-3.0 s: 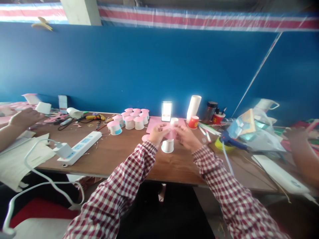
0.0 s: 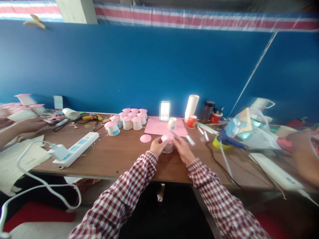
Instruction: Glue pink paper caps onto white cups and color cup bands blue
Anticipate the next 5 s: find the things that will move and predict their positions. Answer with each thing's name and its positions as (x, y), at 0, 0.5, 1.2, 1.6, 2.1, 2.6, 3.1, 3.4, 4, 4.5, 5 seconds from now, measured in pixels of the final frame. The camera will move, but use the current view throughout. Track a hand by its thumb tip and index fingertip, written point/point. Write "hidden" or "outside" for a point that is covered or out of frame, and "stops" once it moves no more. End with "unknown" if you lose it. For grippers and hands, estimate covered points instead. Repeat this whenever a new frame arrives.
left hand: (170, 138)/(168, 138) (171, 138)/(168, 138) (169, 138)/(167, 139) (170, 138)/(167, 139) (171, 140)/(166, 139) (171, 140)/(166, 139) (172, 148)/(168, 139) stops

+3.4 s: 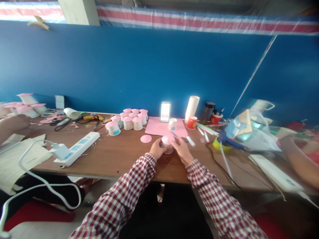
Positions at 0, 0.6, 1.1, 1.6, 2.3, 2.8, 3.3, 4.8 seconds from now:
pink paper cap: (167, 139) (168, 139) (168, 139) (168, 139) (128, 126) (124, 127) stops
white paper cup: (168, 148) (169, 148) (168, 148) (168, 148) (130, 134) (127, 133) (126, 131) (124, 131)
left hand: (171, 148)/(166, 139) (171, 149)/(167, 140) (170, 148)/(166, 139) (170, 147)/(166, 139) (134, 133)/(127, 130) (130, 133)/(122, 129) (127, 134)/(121, 131) (136, 134)/(136, 143)
right hand: (171, 140)/(172, 136) (173, 138)/(173, 137) (171, 139)/(172, 136) (170, 140)/(172, 136) (175, 138)/(175, 135) (174, 139)/(173, 137) (173, 139)/(173, 137) (159, 154)/(160, 156)

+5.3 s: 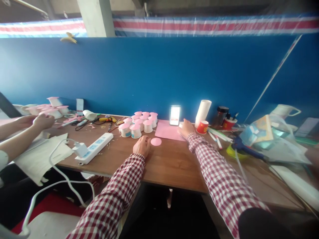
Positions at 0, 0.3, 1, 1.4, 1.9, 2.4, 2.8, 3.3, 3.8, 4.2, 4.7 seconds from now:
white paper cup: (182, 127) (180, 129) (170, 145) stops
pink paper cap: (156, 141) (156, 141) (156, 141) (153, 136) (171, 145) (170, 147) (170, 148) (168, 150) (166, 149) stops
black-handled scissors: (189, 145) (189, 145) (189, 145) (189, 145) (189, 145) (189, 145) (189, 145) (190, 143) (190, 141) (179, 152) (175, 158)
left hand: (150, 139)/(149, 138) (150, 140)/(149, 139) (158, 140)/(158, 139) (151, 134)/(151, 132) (171, 142)/(170, 139) (171, 144)/(169, 139) (171, 146)/(170, 140) (168, 148)/(168, 142) (166, 146)/(165, 142) stops
right hand: (178, 127)/(183, 120) (180, 127)/(180, 125) (172, 147)/(172, 137) (173, 145)/(175, 135) (175, 144)/(173, 142) (174, 146)/(173, 141) (177, 143)/(175, 139) (192, 146)/(190, 146) (188, 141)/(188, 136) (177, 156)/(176, 148) (173, 160)/(171, 156)

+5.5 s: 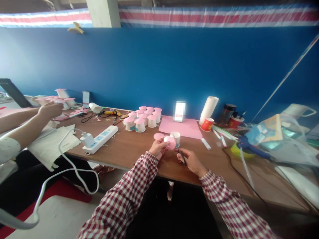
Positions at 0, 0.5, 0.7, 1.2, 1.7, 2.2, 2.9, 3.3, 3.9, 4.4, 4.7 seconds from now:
black-handled scissors: (180, 152) (180, 152) (180, 152) (180, 152) (180, 153) (180, 151) (179, 152) (180, 151) (179, 151) (181, 149) (191, 146)
right hand: (177, 155)/(174, 150) (177, 156)/(174, 151) (177, 155)/(174, 151) (177, 155)/(174, 151) (176, 155)/(173, 151) (177, 155)/(174, 151) (177, 155)/(173, 150) (177, 155)/(173, 150) (177, 155)/(173, 150) (178, 155)/(177, 149) (187, 146)/(196, 151)

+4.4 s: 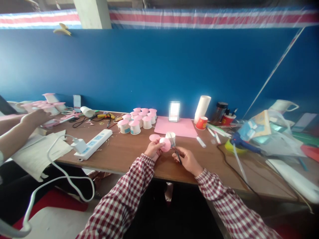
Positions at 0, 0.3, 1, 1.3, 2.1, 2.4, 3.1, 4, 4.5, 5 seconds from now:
pink paper cap: (165, 144) (165, 145) (165, 145) (165, 145) (165, 145) (165, 145) (165, 145) (165, 145) (165, 144) (156, 139)
black-handled scissors: (176, 149) (186, 146) (191, 138) (191, 137) (187, 137) stops
left hand: (166, 142)/(165, 138) (166, 142)/(165, 138) (166, 142)/(165, 138) (166, 142)/(165, 138) (166, 142)/(165, 138) (165, 142)/(165, 138) (165, 142)/(164, 138) (165, 142)/(164, 138) (165, 142)/(165, 138) (156, 137)/(154, 132)
right hand: (173, 155)/(173, 149) (182, 146)/(191, 151) (188, 140)/(195, 142) (188, 140)/(193, 143) (187, 140)/(189, 140) (187, 141)/(190, 141) (187, 141)/(190, 141) (188, 140)/(188, 141) (188, 138)/(188, 138) (186, 140)/(186, 137)

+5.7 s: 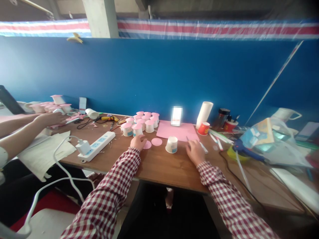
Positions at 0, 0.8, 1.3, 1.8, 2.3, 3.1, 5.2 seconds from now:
right hand: (188, 145)/(187, 143) (187, 146)/(186, 143) (153, 206)/(150, 206) (157, 204)/(155, 201) (169, 199)/(166, 199) (205, 226)/(196, 221) unknown

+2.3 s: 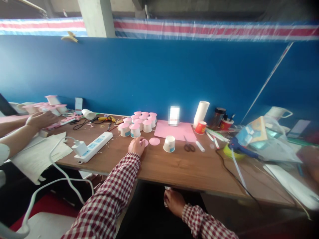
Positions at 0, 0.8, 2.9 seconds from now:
right hand: (167, 197)/(165, 198) (202, 222)/(194, 218) unknown

